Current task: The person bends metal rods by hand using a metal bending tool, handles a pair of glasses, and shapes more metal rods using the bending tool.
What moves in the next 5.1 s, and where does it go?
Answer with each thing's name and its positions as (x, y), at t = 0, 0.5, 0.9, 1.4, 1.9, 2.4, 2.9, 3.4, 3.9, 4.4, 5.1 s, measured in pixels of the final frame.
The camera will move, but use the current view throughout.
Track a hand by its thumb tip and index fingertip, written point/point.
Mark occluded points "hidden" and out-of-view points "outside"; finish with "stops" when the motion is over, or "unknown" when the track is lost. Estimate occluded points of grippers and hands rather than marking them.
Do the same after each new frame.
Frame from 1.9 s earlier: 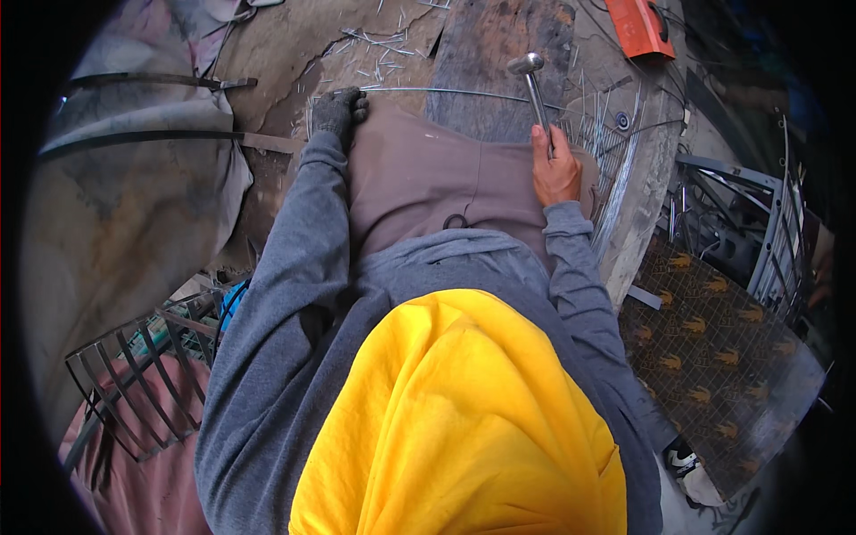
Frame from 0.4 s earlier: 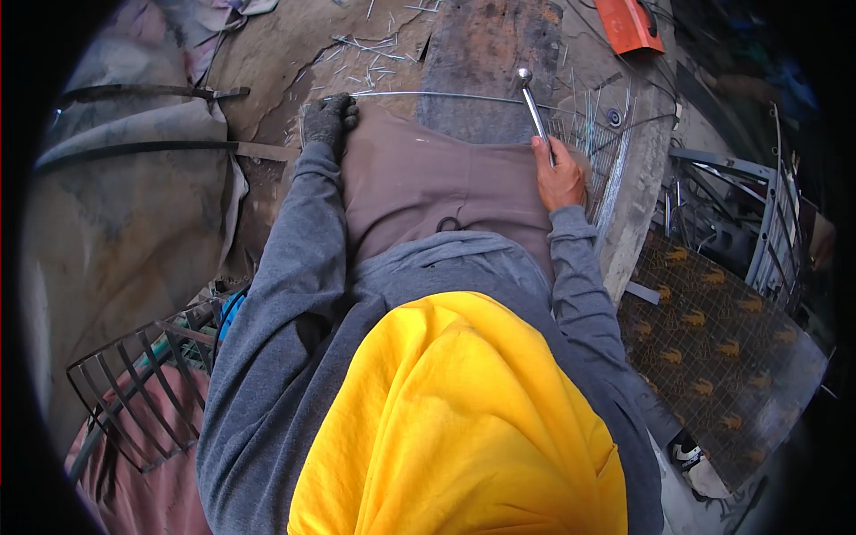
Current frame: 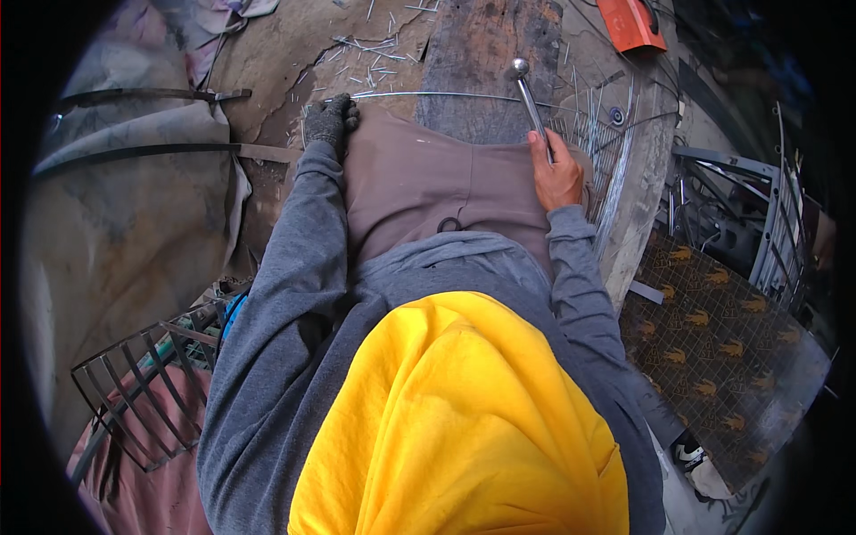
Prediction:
small steel hammer: (531, 107) (529, 109) (541, 111) (539, 118) (541, 121) (544, 126) (539, 114) (527, 115) (530, 111) (517, 108) (508, 112)
thin metal rod: (449, 94) (450, 94) (452, 96) (450, 98) (454, 93) (477, 93) (480, 98) (476, 98) (482, 96) stops
left hand: (349, 96)/(346, 101) (346, 95)/(351, 99) (344, 95)/(351, 101) (340, 97)/(348, 100) (348, 90)/(356, 92) (387, 87)/(392, 87) (383, 89)/(387, 88) (389, 90)/(392, 89) (402, 87)/(410, 90) (400, 87)/(411, 92) (408, 90)/(411, 94)
right hand: (536, 135)/(541, 132) (528, 136)/(534, 133) (540, 136)/(547, 137) (541, 144)/(549, 142) (541, 145)/(546, 145) (546, 151)/(550, 152) (535, 139)/(542, 141) (531, 139)/(536, 140) (530, 137)/(536, 139) (521, 134)/(528, 135) (513, 138)/(518, 139)

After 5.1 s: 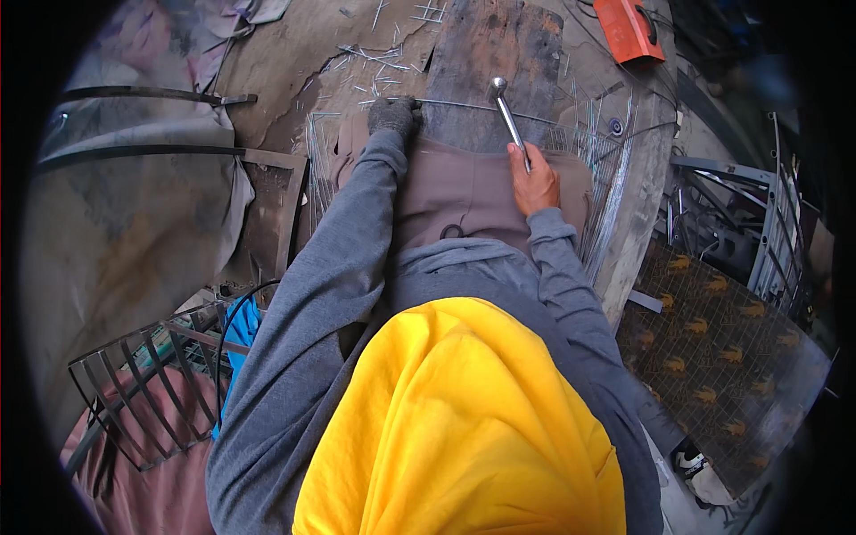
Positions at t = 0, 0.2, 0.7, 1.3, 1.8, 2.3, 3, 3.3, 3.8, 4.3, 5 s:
small steel hammer: (510, 122) (509, 119) (504, 118) (491, 121) (473, 124) (477, 124) (505, 121) (502, 119) (481, 124) (513, 116) (500, 123)
left hand: (411, 99)/(415, 104) (410, 102)/(409, 106) (415, 101)/(413, 109) (416, 102)/(410, 108) (413, 102)/(404, 107) (420, 101)/(410, 107) (440, 103)/(420, 101) stops
right hand: (514, 147)/(519, 148) (511, 148)/(517, 149) (507, 145)/(514, 144) (492, 147)/(500, 149) (480, 147)/(488, 147) (483, 146)/(490, 149) (507, 146)/(514, 148) (505, 145)/(510, 144) (488, 146)/(494, 147) (512, 143)/(518, 142) (503, 147)/(510, 152)

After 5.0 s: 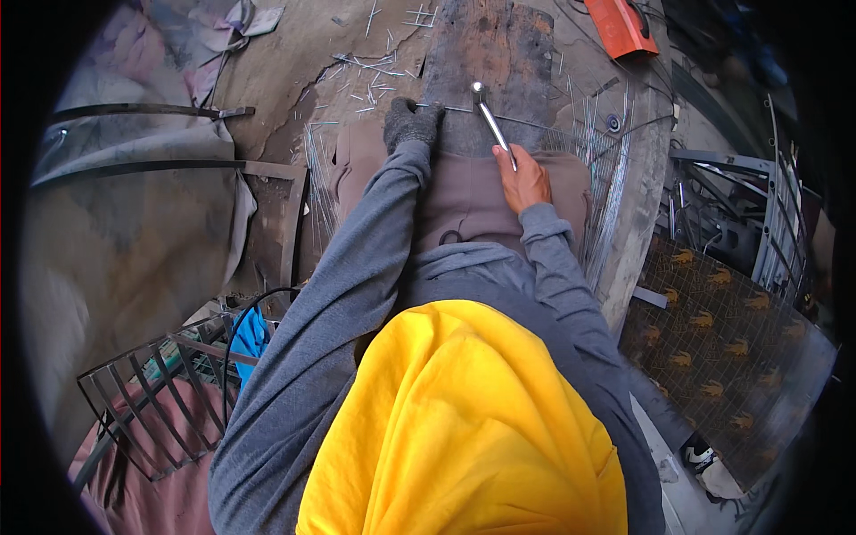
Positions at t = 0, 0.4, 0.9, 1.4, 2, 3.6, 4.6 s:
small steel hammer: (494, 126) (513, 125) (497, 129) (524, 123) (517, 146) stops
thin metal rod: (488, 115) (488, 115) (486, 115) (487, 117) (493, 114) (522, 99) (518, 93)
left hand: (439, 110)/(413, 108) (439, 112)/(412, 108) (438, 114)/(412, 109) (437, 112)/(409, 109) (438, 111)/(424, 95) (493, 103)/(541, 100) (482, 90)/(537, 101)
right hand: (497, 150)/(505, 154) (514, 152)/(520, 150) (501, 154)/(506, 159) (524, 151)/(527, 155) (522, 173)/(525, 177) stops

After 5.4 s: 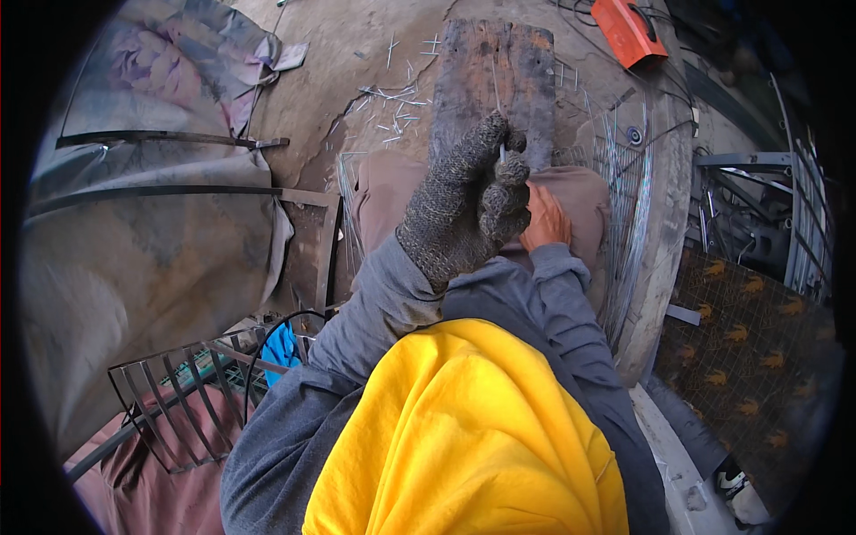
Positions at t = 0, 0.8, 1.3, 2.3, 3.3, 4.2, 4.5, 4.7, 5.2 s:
small steel hammer: (523, 166) (488, 175) stops
thin metal rod: (499, 112) (486, 242) (466, 244) (457, 232) (467, 229) (467, 219) (458, 225) (452, 232) (473, 216)
left hand: (478, 123)/(520, 137) (460, 169)/(442, 153) (469, 147)/(455, 136) (467, 154)/(444, 138) (465, 157)/(458, 141) (457, 158)/(450, 149) (467, 155)/(452, 133) (470, 164)/(457, 141) (462, 160)/(451, 148)
right hand: (514, 196)/(523, 184) (479, 246)/(466, 226) (452, 261)/(445, 237) (441, 287)/(468, 262) (448, 274)/(481, 243) (448, 241)/(484, 222) (441, 257)/(472, 238) (431, 262)/(465, 239) (452, 249)/(492, 222)

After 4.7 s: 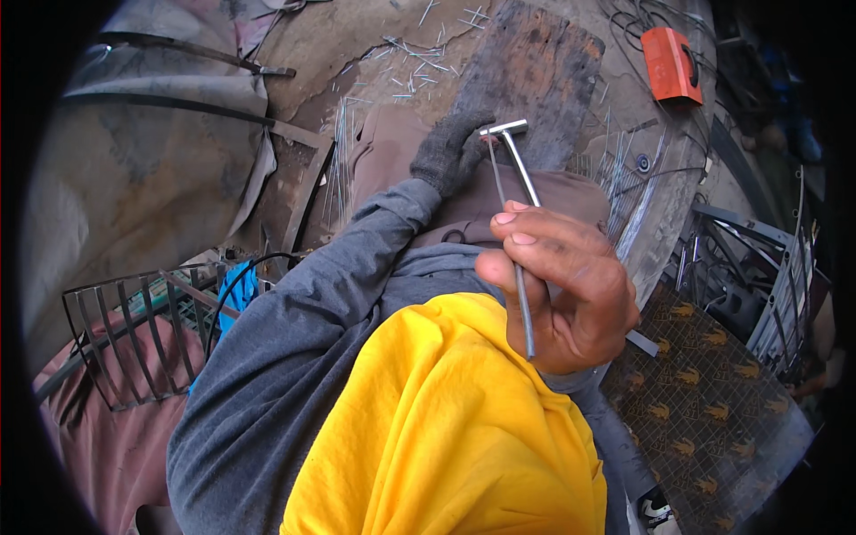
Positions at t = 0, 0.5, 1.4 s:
thin metal rod: (510, 227) (536, 217) (516, 220)
right hand: (474, 253)/(523, 241) (498, 244)/(559, 233) (465, 255)/(534, 240)

